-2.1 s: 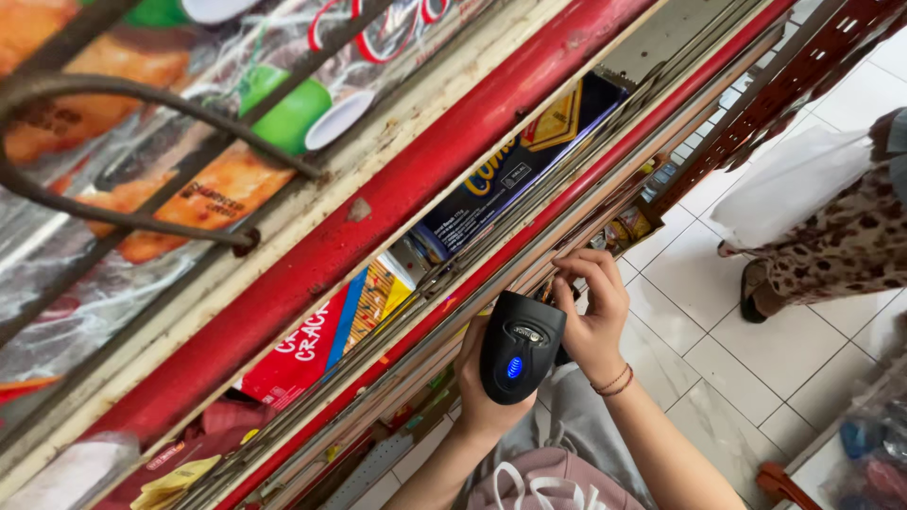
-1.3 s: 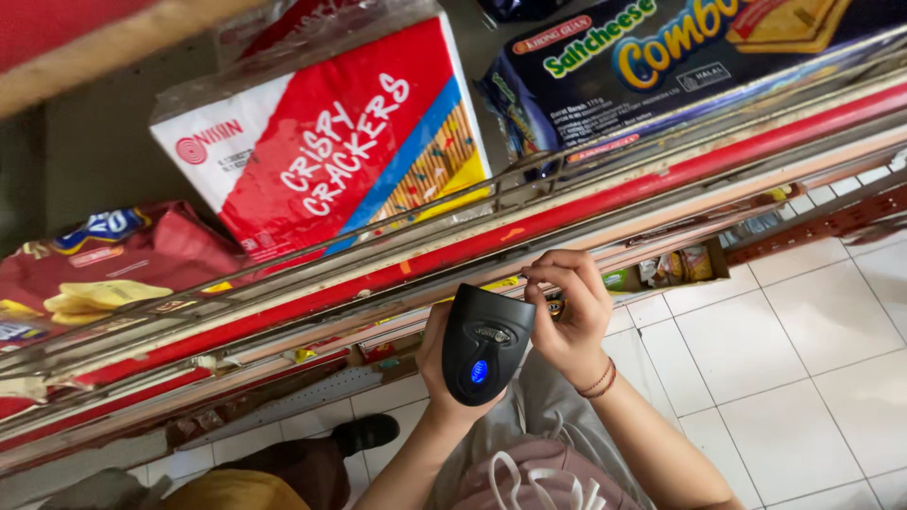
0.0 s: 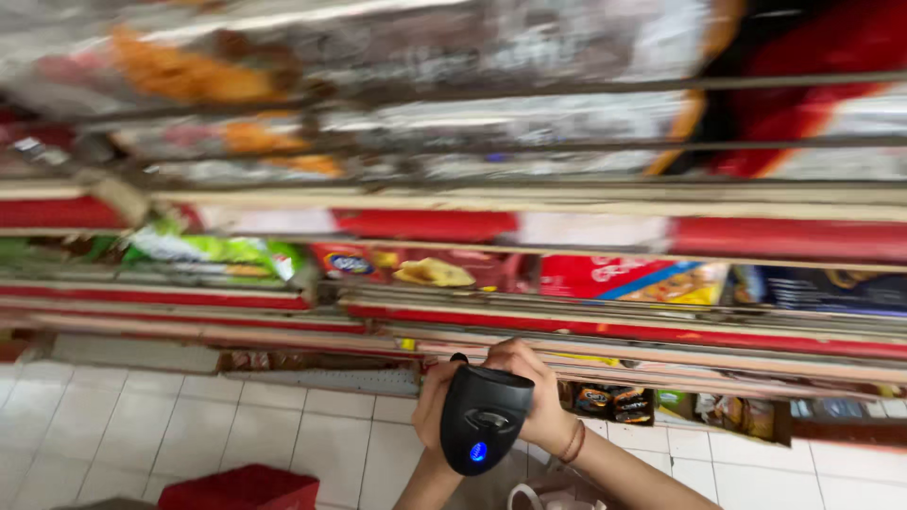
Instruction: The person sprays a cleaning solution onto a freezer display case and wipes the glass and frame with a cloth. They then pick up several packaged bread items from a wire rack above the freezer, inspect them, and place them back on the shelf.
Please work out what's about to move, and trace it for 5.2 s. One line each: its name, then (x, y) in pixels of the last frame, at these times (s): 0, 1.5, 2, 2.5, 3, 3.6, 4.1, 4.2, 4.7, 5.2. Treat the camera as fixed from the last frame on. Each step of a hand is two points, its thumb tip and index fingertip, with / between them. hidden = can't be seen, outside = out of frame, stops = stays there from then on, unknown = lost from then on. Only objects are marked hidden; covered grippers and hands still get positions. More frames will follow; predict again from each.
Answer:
black barcode scanner: (483, 418) outside outside outside stops
left hand: (479, 385)/(465, 372) outside outside outside outside outside outside outside outside outside
right hand: (478, 398)/(486, 370) outside outside outside outside outside outside outside outside outside

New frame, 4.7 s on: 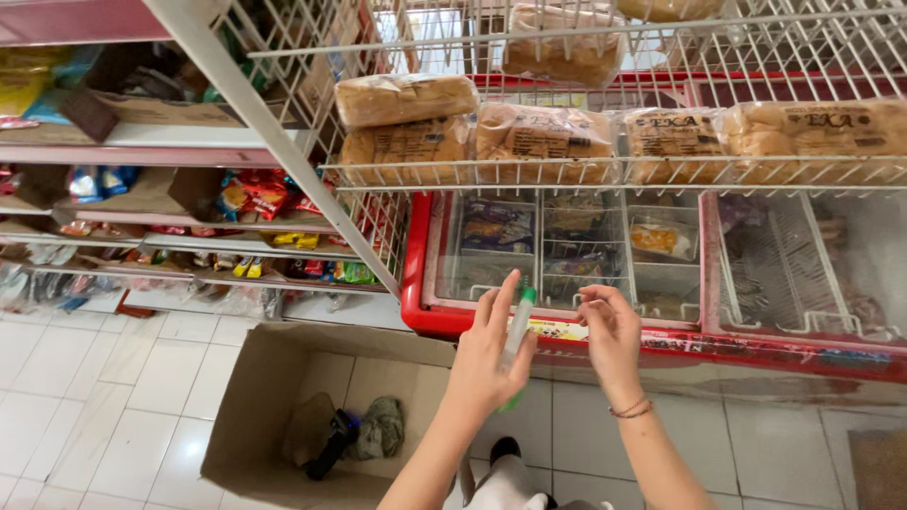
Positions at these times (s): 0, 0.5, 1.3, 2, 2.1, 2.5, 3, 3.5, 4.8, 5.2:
green spray bottle: (513, 371) (481, 361) (596, 355) (817, 370) (847, 368) outside (865, 400) (739, 392) (450, 408) (395, 458)
left hand: (521, 334)/(511, 290) (476, 289)/(475, 301) (597, 281)/(589, 299) (838, 292)/(814, 307) (878, 292)/(849, 305) outside outside/(889, 333) (749, 317)/(739, 326) (416, 387)/(401, 392) (379, 460)/(366, 466)
right hand: (583, 306)/(580, 294) (566, 311)/(562, 303) (672, 319)/(666, 312) outside/(904, 343) outside outside outside (859, 346)/(849, 338) (511, 353)/(502, 350) (398, 407)/(393, 406)

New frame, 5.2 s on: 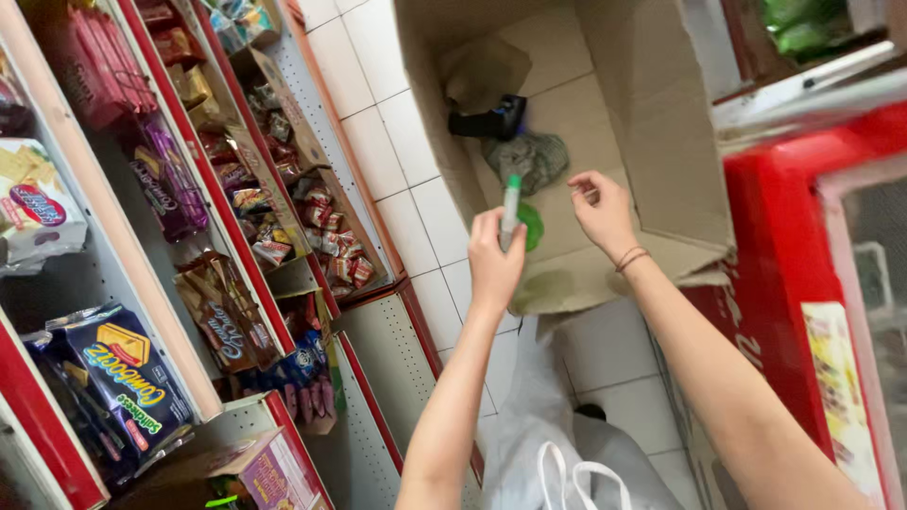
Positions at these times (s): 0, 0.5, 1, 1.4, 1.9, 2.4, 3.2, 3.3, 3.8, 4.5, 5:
green spray bottle: (522, 227) (498, 196) (491, 190) (495, 183) stops
tan wiping cloth: (482, 74) (482, 74) (489, 68) (527, 140) (796, 486) outside outside outside outside outside outside
left hand: (525, 229)/(507, 213) (500, 223)/(493, 197) (501, 213)/(492, 193) (527, 228)/(508, 190) outside/(763, 454) outside outside outside outside outside outside
right hand: (576, 193)/(574, 185) (483, 114)/(473, 101) (483, 105)/(476, 96) (551, 125)/(552, 111) outside/(901, 463) outside outside outside outside outside outside

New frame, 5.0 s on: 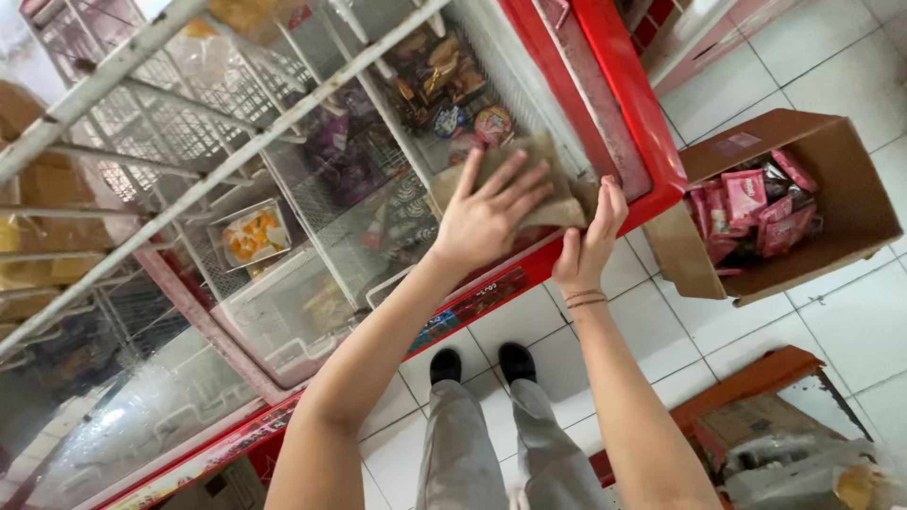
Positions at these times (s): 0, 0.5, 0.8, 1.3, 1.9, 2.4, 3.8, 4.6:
tan wiping cloth: (507, 187) (626, 165) (414, 276) (614, 191) (299, 325) (347, 254) (612, 212) (242, 427)
left hand: (523, 217)/(553, 179) (650, 208)/(669, 161) (445, 292)/(431, 250) (629, 227)/(675, 189) (341, 310)/(291, 294) (369, 273)/(355, 229) (640, 249)/(670, 214) (273, 443)/(247, 416)
right hand: (573, 226)/(607, 180) (659, 250)/(708, 208) (663, 259)/(701, 215) (678, 273)/(707, 230) (483, 287)/(491, 244) (489, 304)/(491, 269) (651, 312)/(661, 281) (344, 387)/(325, 366)

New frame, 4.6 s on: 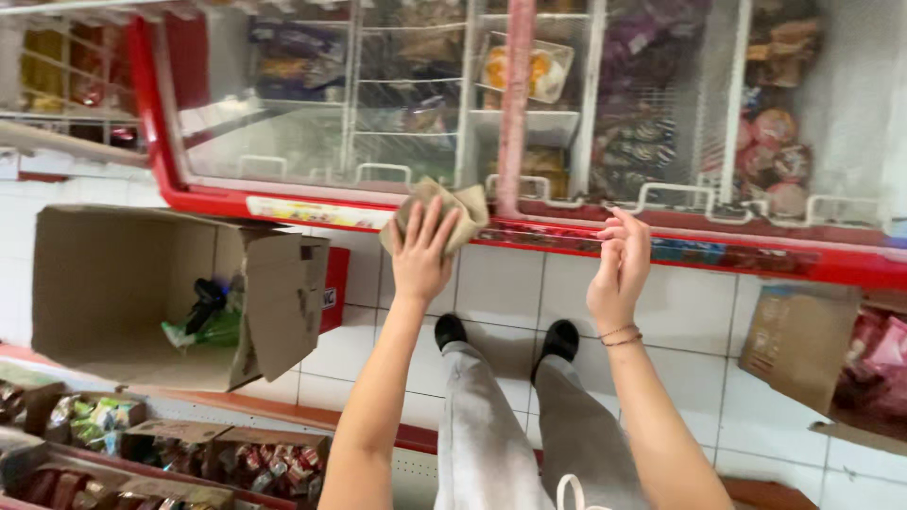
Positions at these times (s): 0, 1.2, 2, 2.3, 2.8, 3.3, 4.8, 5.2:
tan wiping cloth: (437, 217) (435, 168) (406, 116) (221, 127) (328, 174) (278, 201) (786, 258) outside
left hand: (445, 248)/(454, 210) (449, 193)/(469, 156) (417, 136)/(426, 95) (249, 142)/(216, 101) (341, 203)/(350, 164) (301, 229)/(278, 191) (785, 300)/(836, 288) outside
right hand: (611, 240)/(612, 212) (469, 178)/(465, 150) (461, 189)/(454, 162) (366, 190)/(356, 169) (323, 178)/(311, 158) (316, 204)/(305, 186) outside outside

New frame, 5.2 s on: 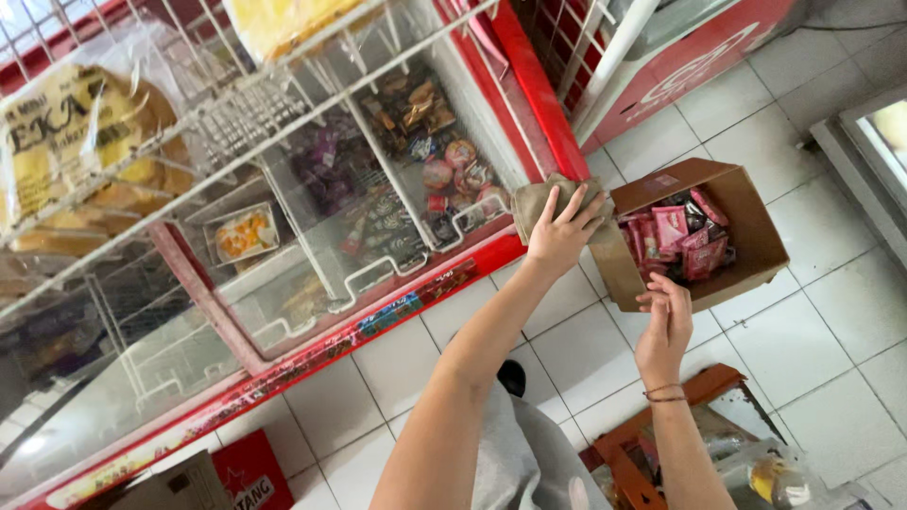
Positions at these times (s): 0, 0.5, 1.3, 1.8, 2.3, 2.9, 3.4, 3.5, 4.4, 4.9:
tan wiping cloth: (560, 207) outside outside outside (290, 66) (236, 111) (139, 179) (13, 257) outside outside
left hand: (578, 241)/(598, 219) outside (671, 19)/outside outside (365, 107)/(286, 42) (286, 160)/(219, 109) (181, 210)/(149, 162) (72, 284)/outside (25, 326)/outside outside
right hand: (660, 293)/(652, 275) (731, 172)/(718, 154) (838, 11)/outside outside outside (482, 93)/(431, 29) (113, 295)/(76, 225) (67, 328)/(37, 261) outside outside

